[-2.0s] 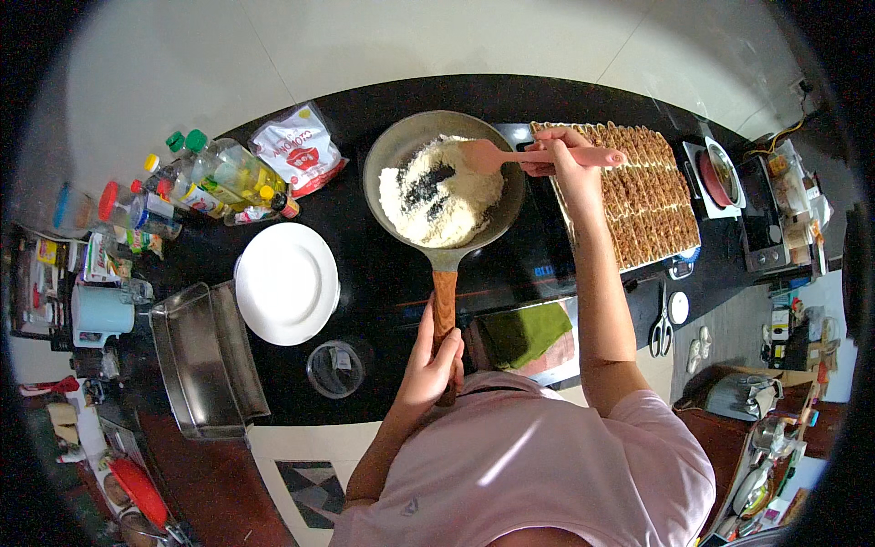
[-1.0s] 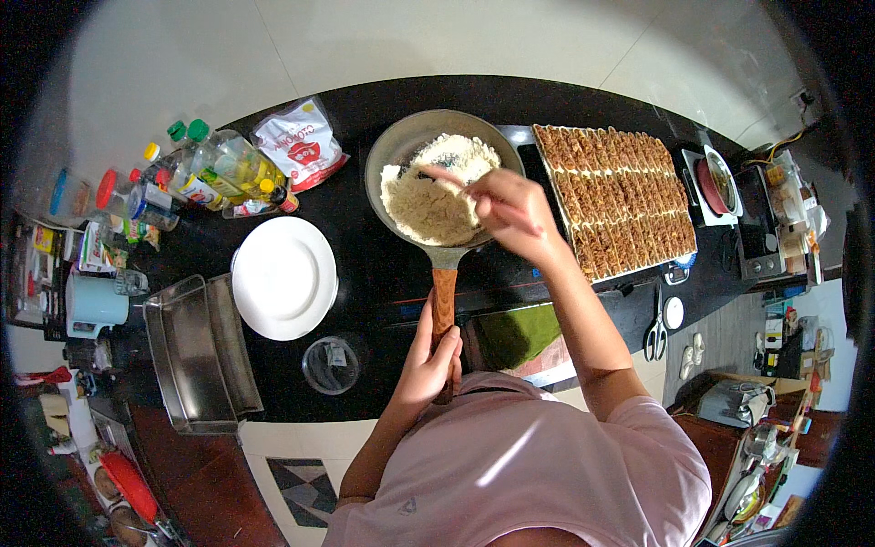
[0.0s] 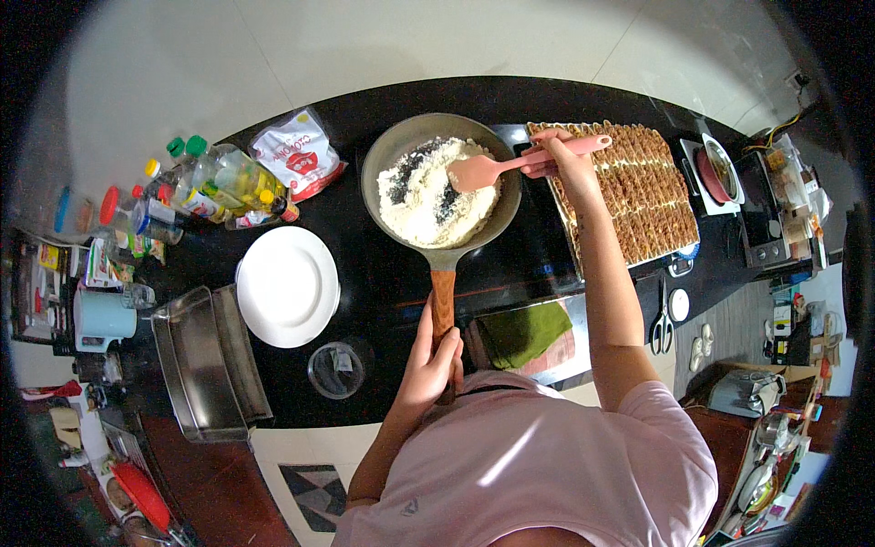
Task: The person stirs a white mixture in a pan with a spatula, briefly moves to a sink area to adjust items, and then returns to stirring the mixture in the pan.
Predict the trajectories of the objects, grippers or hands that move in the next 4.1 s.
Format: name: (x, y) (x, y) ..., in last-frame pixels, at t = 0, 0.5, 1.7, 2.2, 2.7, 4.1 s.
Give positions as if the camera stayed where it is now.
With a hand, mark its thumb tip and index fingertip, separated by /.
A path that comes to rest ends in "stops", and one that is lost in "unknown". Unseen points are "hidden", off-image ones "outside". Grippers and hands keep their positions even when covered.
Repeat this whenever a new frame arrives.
pink silicone spatula: (526, 160) (512, 151) (511, 184) (514, 155) (551, 161) (446, 214)
right hand: (547, 139)/(533, 140) (529, 132)/(516, 132) (510, 183)/(508, 179) (513, 146)/(509, 139) (556, 136)/(546, 141) (449, 214)/(443, 207)

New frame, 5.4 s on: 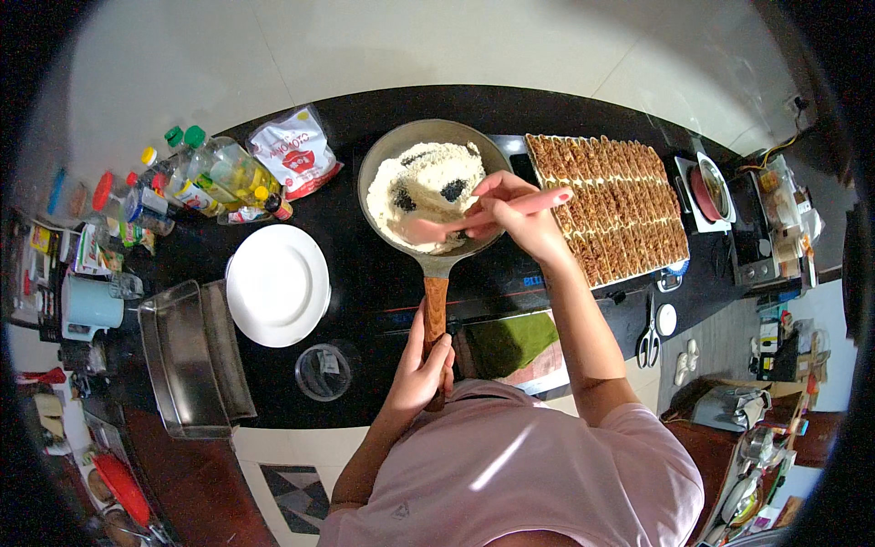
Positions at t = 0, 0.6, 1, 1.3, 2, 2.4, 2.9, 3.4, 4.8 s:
pink silicone spatula: (483, 216) (479, 180) (509, 182) (496, 186) (465, 162) (480, 205) (498, 184) (523, 162) (527, 131)
right hand: (499, 192)/(490, 186) (500, 167)/(494, 162) (515, 181)/(513, 178) (496, 182)/(493, 181) (465, 161)/(467, 156) (480, 197)/(474, 191) (505, 167)/(497, 163) (535, 145)/(529, 140) (525, 111)/(523, 113)

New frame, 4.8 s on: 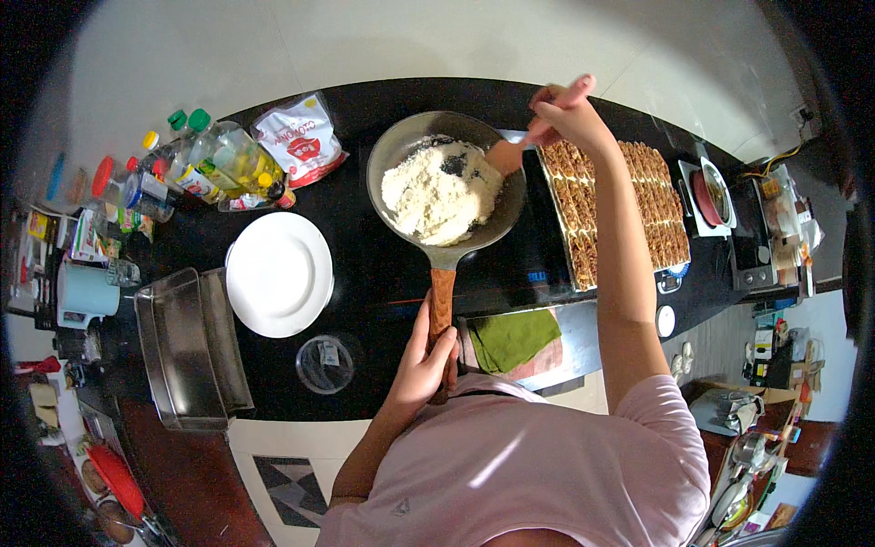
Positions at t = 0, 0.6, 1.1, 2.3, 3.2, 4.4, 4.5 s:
pink silicone spatula: (539, 127) (491, 196) (526, 202) (412, 214) (527, 142) (488, 210) (515, 204)
right hand: (537, 108)/(534, 109) (500, 173)/(493, 172) (542, 197)/(535, 189) (420, 219)/(415, 213) (538, 125)/(533, 124) (500, 212)/(495, 205) (520, 196)/(511, 196)

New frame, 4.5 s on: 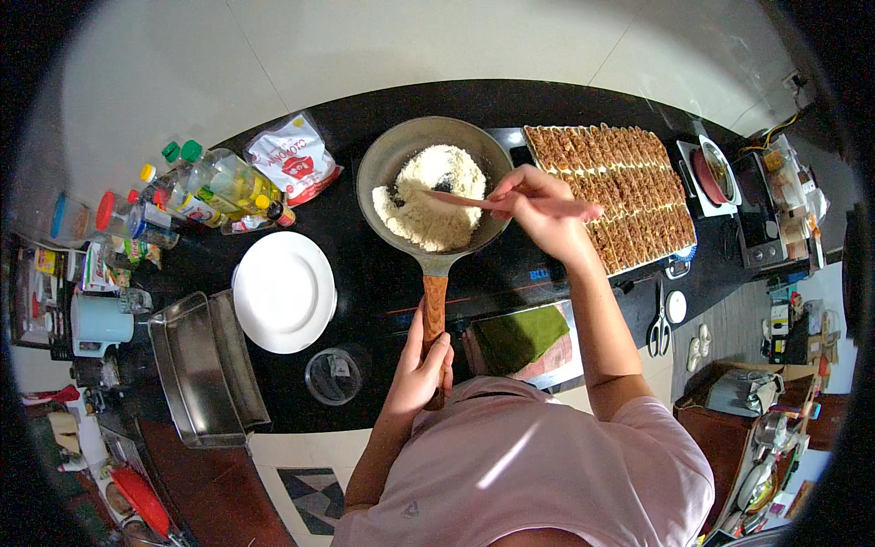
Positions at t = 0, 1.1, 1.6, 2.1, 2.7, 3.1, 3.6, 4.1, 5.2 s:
pink silicone spatula: (506, 205) (537, 169) (499, 180) (478, 172) (494, 202) (478, 195) (535, 168) (483, 183) (485, 199)
right hand: (510, 197)/(502, 198) (547, 156)/(539, 156) (498, 182)/(494, 178) (480, 176)/(477, 173) (515, 178)/(502, 180) (500, 166)/(489, 169) (541, 160)/(533, 160) (487, 195)/(483, 190) (507, 177)/(494, 179)

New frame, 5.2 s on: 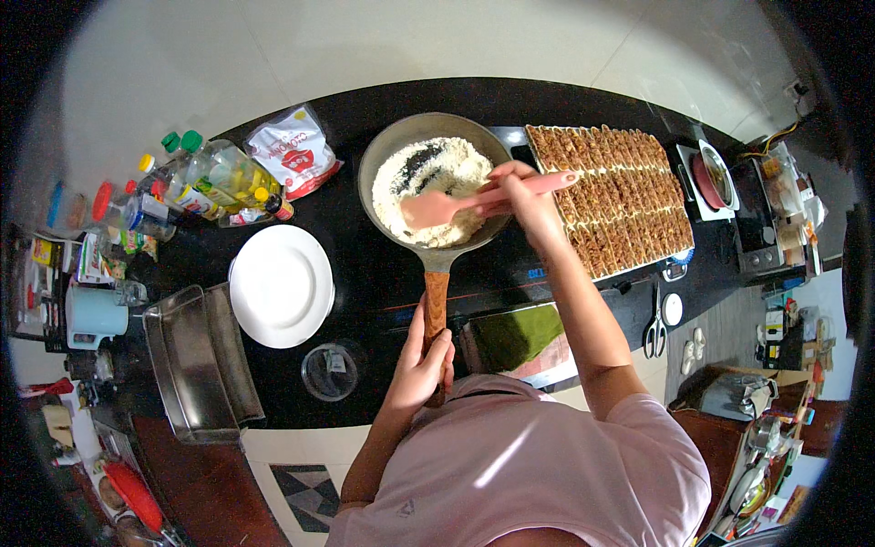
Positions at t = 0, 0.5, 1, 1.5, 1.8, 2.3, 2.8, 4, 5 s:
pink silicone spatula: (485, 197) (475, 175) (493, 216) (475, 197) (486, 212) (504, 199) (533, 182) (480, 169) (498, 198)
right hand: (507, 175)/(494, 177) (498, 155)/(488, 155) (499, 219)/(497, 213) (479, 208)/(479, 202) (490, 208)/(479, 210) (522, 184)/(504, 183) (546, 173)/(534, 166) (483, 179)/(479, 170) (518, 168)/(506, 189)

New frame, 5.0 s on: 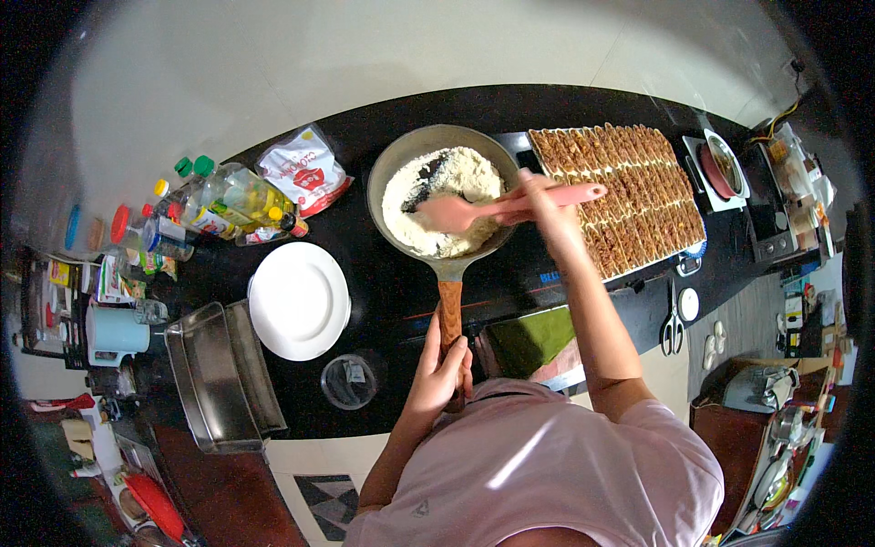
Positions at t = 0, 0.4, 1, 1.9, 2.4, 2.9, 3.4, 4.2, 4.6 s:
pink silicone spatula: (505, 205) (539, 183) (502, 203) (520, 121) (527, 192) (496, 192) (493, 223) (506, 165) (484, 165)
right hand: (522, 174)/(512, 195) (552, 157)/(540, 176) (506, 205)/(505, 201) (508, 106)/(510, 115) (530, 169)/(518, 179) (509, 180)/(503, 179) (494, 229)/(488, 224) (501, 164)/(495, 163) (483, 169)/(481, 166)

